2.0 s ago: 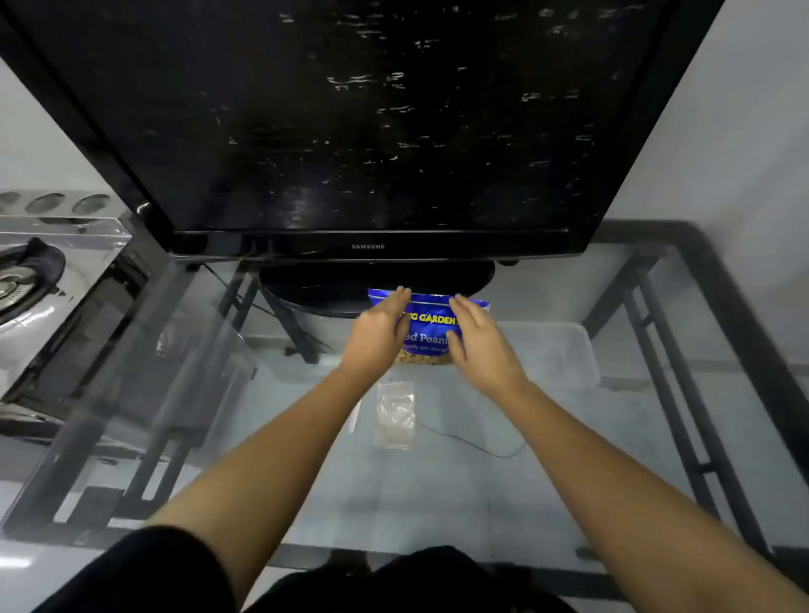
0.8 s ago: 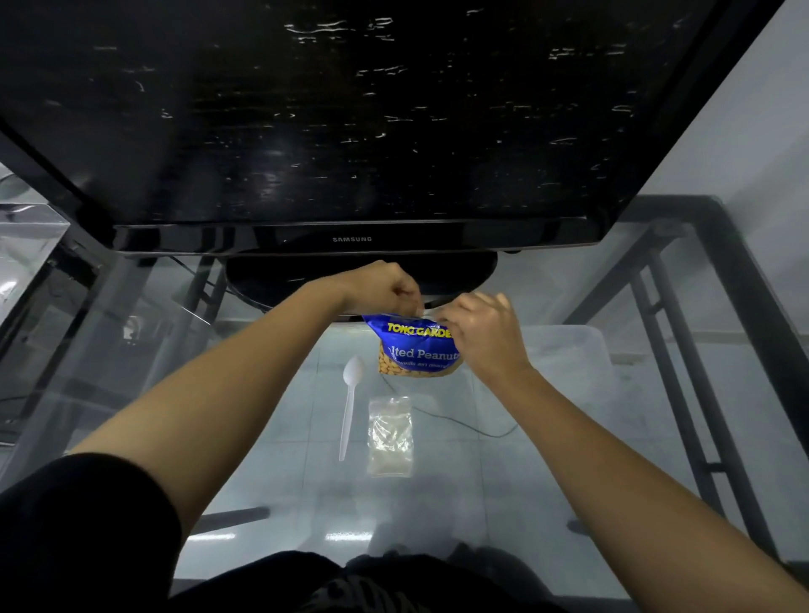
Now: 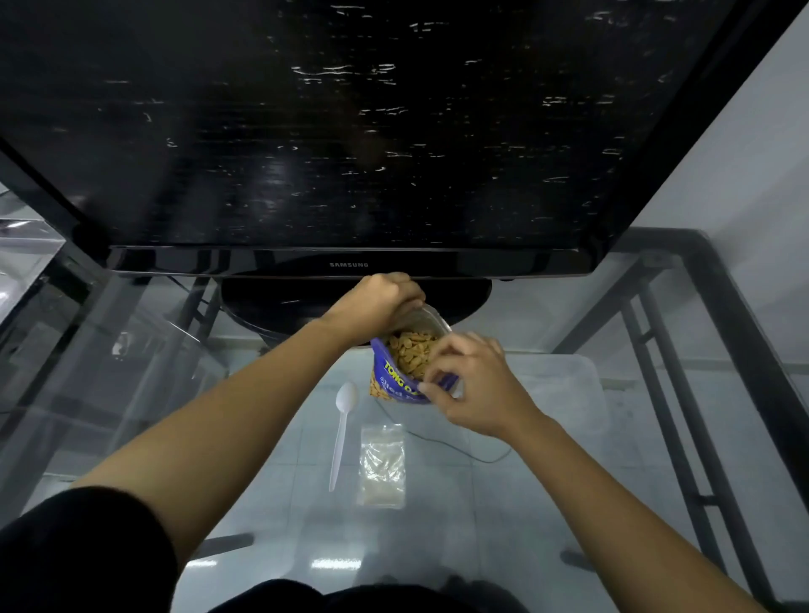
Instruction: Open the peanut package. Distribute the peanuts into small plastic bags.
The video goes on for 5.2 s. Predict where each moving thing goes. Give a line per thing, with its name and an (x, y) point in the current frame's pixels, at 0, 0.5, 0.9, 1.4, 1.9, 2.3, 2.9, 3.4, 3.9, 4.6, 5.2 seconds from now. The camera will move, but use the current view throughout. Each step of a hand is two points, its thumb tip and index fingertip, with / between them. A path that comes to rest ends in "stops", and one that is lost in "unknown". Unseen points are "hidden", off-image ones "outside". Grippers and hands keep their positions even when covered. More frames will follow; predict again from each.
white plastic spoon: (341, 431) (341, 431) (341, 431) (330, 320) (395, 315) (393, 320) (391, 325) (391, 325) (391, 325) (391, 325) hidden
small clear zip bag: (382, 465) (382, 465) (382, 465) (382, 465) (382, 465) (382, 465) (382, 465) (396, 479) (438, 419) (462, 364) (437, 332)
left hand: (420, 302)/(422, 296) (393, 338)/(399, 313) (338, 412)/(328, 406) (316, 365)/(325, 368) (390, 294)/(389, 296) (372, 300)/(356, 287) (374, 448)/(375, 430) (383, 440)/(382, 442) (393, 407)/(400, 400) (420, 348)/(425, 350) (391, 324)/(396, 324)
right hand: (422, 384)/(425, 386) (433, 355)/(446, 319) (434, 353)/(448, 316) (436, 356)/(450, 318) (433, 360)/(450, 316) (441, 351)/(460, 311) (423, 473)/(442, 428) (433, 429)/(424, 421) (445, 416)/(463, 369) (498, 365)/(514, 313) (471, 346)/(493, 293)

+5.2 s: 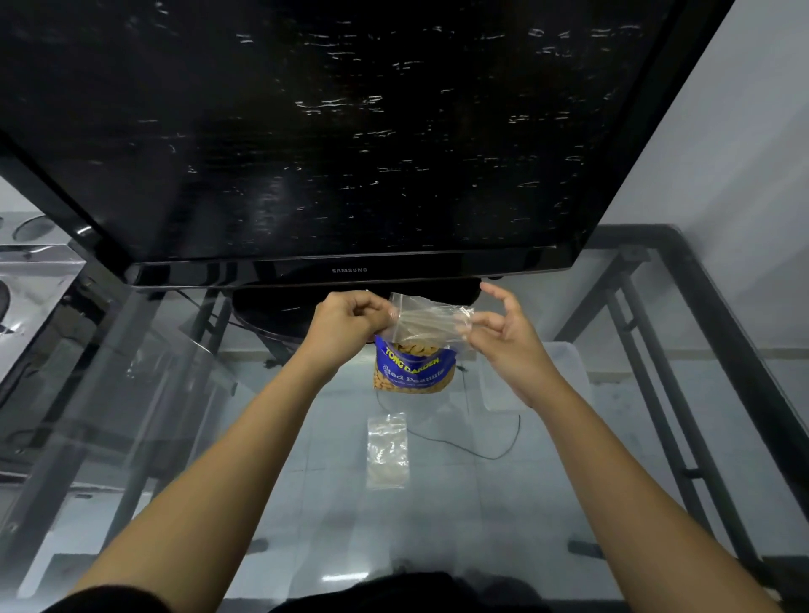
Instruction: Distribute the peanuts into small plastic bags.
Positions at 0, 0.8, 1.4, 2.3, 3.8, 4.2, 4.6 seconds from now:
white plastic spoon: hidden hidden (391, 316) (392, 321) (397, 295) (402, 318) (388, 314)
small clear zip bag: (430, 321) (459, 325) (467, 324) (467, 333) (470, 309) (465, 326) (468, 320)
left hand: (389, 316)/(394, 316) (430, 316)/(435, 316) (390, 302)/(377, 296) (375, 303)/(381, 312) (386, 271)/(390, 278) (386, 297)/(390, 308) (364, 294)/(366, 302)
right hand: (459, 331)/(477, 285) (431, 349)/(442, 292) (442, 338)/(457, 301) (443, 342)/(457, 316) (446, 312)/(469, 290) (445, 328)/(464, 308) (449, 326)/(469, 302)

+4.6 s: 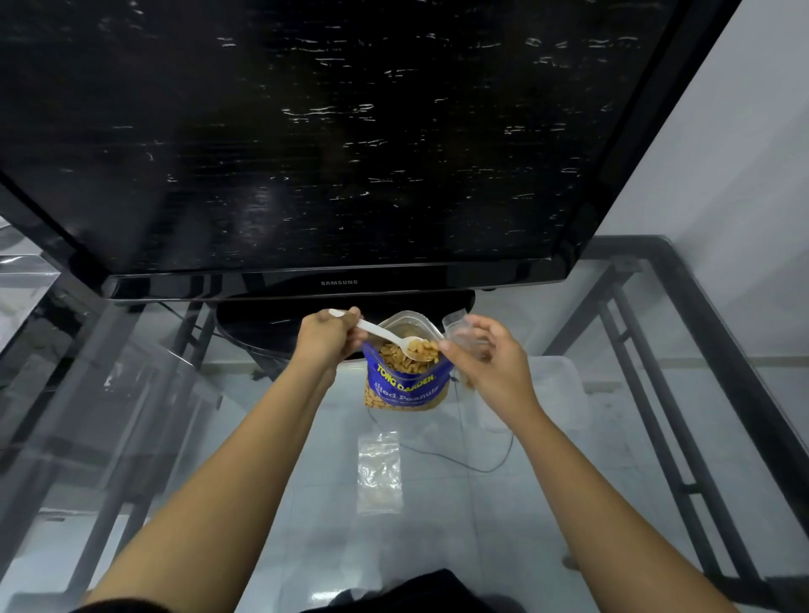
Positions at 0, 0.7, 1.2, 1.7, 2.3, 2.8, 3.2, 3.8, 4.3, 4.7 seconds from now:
white plastic spoon: (379, 331) (402, 285) (382, 246) (384, 350) (379, 351) (379, 351) (379, 351) (379, 351) (379, 351) (380, 343)
small clear zip bag: (464, 337) (432, 339) (439, 345) (466, 421) (487, 484) stops
small clear zip bag: (379, 473) (379, 473) (379, 473) (379, 473) (379, 473) (410, 468) (422, 390) (439, 361) (428, 366) (459, 349)
left hand: (354, 309)/(357, 317) (399, 250)/(399, 262) (373, 204)/(375, 220) (356, 335)/(333, 329) (374, 455)/(367, 437) (392, 449)/(389, 452) (370, 386)/(381, 382) (382, 350)/(389, 347) (396, 355)/(401, 351) (365, 322)/(355, 328)
right hand: (444, 343)/(463, 318) (406, 349)/(427, 309) (444, 346)/(450, 323) (476, 430)/(475, 399) (494, 484)/(490, 456) (444, 468)/(446, 444) (436, 401)/(449, 364) (470, 356)/(479, 306) (401, 388)/(416, 343) (430, 363)/(452, 330)

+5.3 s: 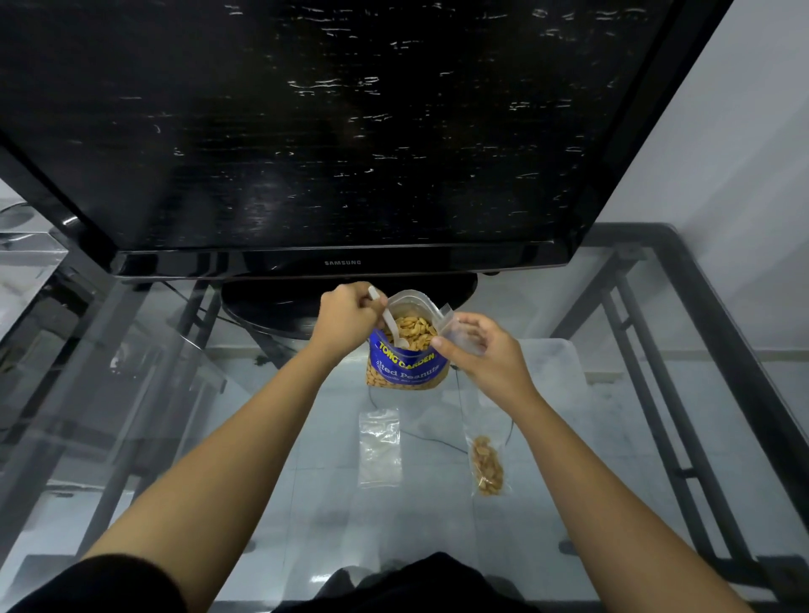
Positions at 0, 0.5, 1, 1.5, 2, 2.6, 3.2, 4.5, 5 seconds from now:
white plastic spoon: (388, 317) (386, 319) (370, 305) (373, 264) (365, 240) (395, 313) (377, 307) (413, 214) (384, 327)
small clear zip bag: (461, 334) (464, 338) (460, 321) (432, 315) (453, 303) (460, 327) (463, 316) (434, 311) (458, 416)
left hand: (380, 296)/(382, 306) (366, 297)/(374, 304) (338, 282)/(346, 286) (350, 233)/(361, 237) (357, 219)/(364, 227) (379, 298)/(386, 305) (347, 286)/(353, 292) (409, 173)/(409, 186) (368, 298)/(341, 285)
right hand: (436, 338)/(453, 315) (442, 340)/(457, 317) (433, 335)/(455, 305) (403, 328)/(424, 297) (430, 309)/(455, 287) (439, 328)/(459, 311) (443, 324)/(465, 300) (433, 318)/(455, 282) (460, 425)/(461, 399)

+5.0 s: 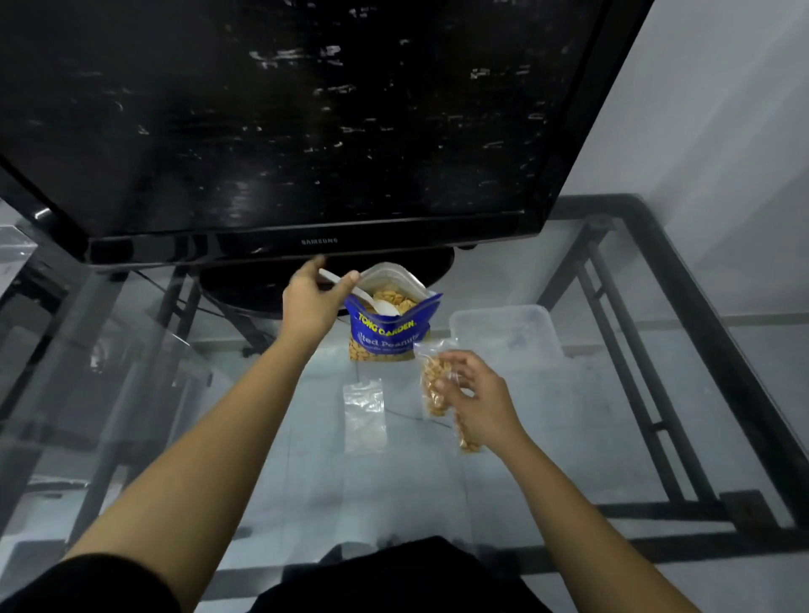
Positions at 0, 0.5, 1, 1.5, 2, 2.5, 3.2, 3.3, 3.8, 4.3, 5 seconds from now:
white plastic spoon: (359, 293) (357, 294) (357, 294) (357, 294) (357, 294) (357, 294) (357, 294) (357, 294) (367, 274) (359, 281) (371, 287)
small clear zip bag: (436, 378) (444, 419) stops
small clear zip bag: (365, 416) (365, 416) (366, 419) (391, 333) (394, 308) (396, 296) (412, 290) (423, 289) (431, 302) stops
left hand: (344, 269)/(318, 260) (354, 400)/(352, 377) (361, 400)/(358, 396) (340, 324)/(361, 324) (355, 295)/(344, 273) (351, 291)/(332, 260) (343, 259)/(325, 245) (333, 265)/(308, 254) (370, 254)/(366, 256) (341, 254)/(342, 265) (330, 262)/(344, 274)
right hand: (439, 387)/(438, 362) (443, 426)/(441, 402) (432, 414)/(436, 396) (400, 337)/(420, 303) (405, 311)/(418, 256) (410, 287)/(421, 235) (389, 304)/(406, 268) (395, 304)/(414, 271) (404, 309)/(420, 285) (408, 312)/(420, 288) (411, 310)/(425, 288)

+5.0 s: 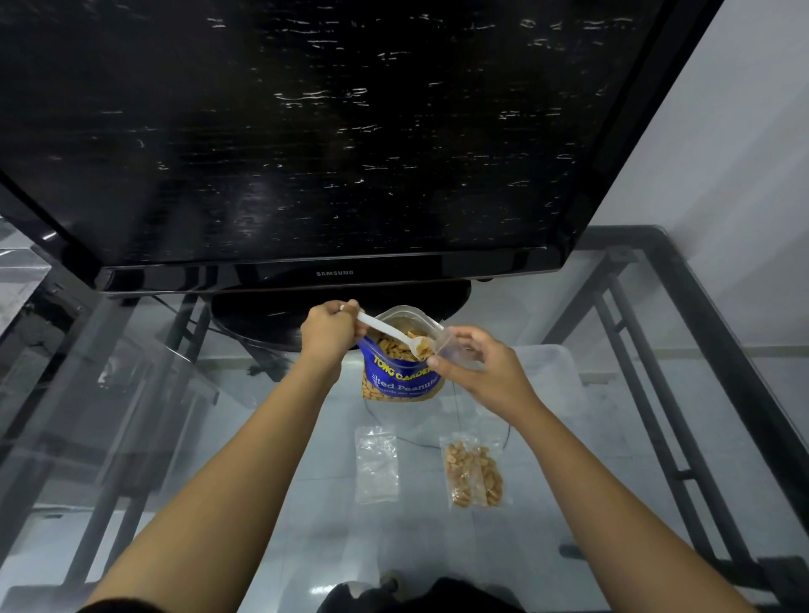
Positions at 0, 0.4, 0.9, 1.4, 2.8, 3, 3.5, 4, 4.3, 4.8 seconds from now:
white plastic spoon: (389, 330) (360, 313) (397, 274) (391, 309) (391, 270) (407, 257) (363, 266) (378, 334) stops
small clear zip bag: (459, 349) (450, 336) (426, 327) (462, 328) (427, 323) (419, 331) (441, 360) (442, 468) (437, 471) hidden
left hand: (347, 301)/(360, 312) (312, 283)/(326, 292) (384, 225)/(387, 245) (384, 287)/(387, 296) (373, 217)/(381, 240) (405, 196)/(401, 216) (331, 221)/(344, 244) (356, 409)/(354, 400) (373, 441)/(369, 425) (365, 432)/(364, 430)
right hand: (432, 358)/(445, 332) (424, 351)/(446, 321) (399, 332)/(424, 306) (438, 327)/(460, 315) (401, 332)/(427, 304) (406, 330)/(428, 297) (449, 365)/(455, 344) (444, 467)/(441, 444) (442, 466)/(446, 447) (386, 468)/(400, 431)

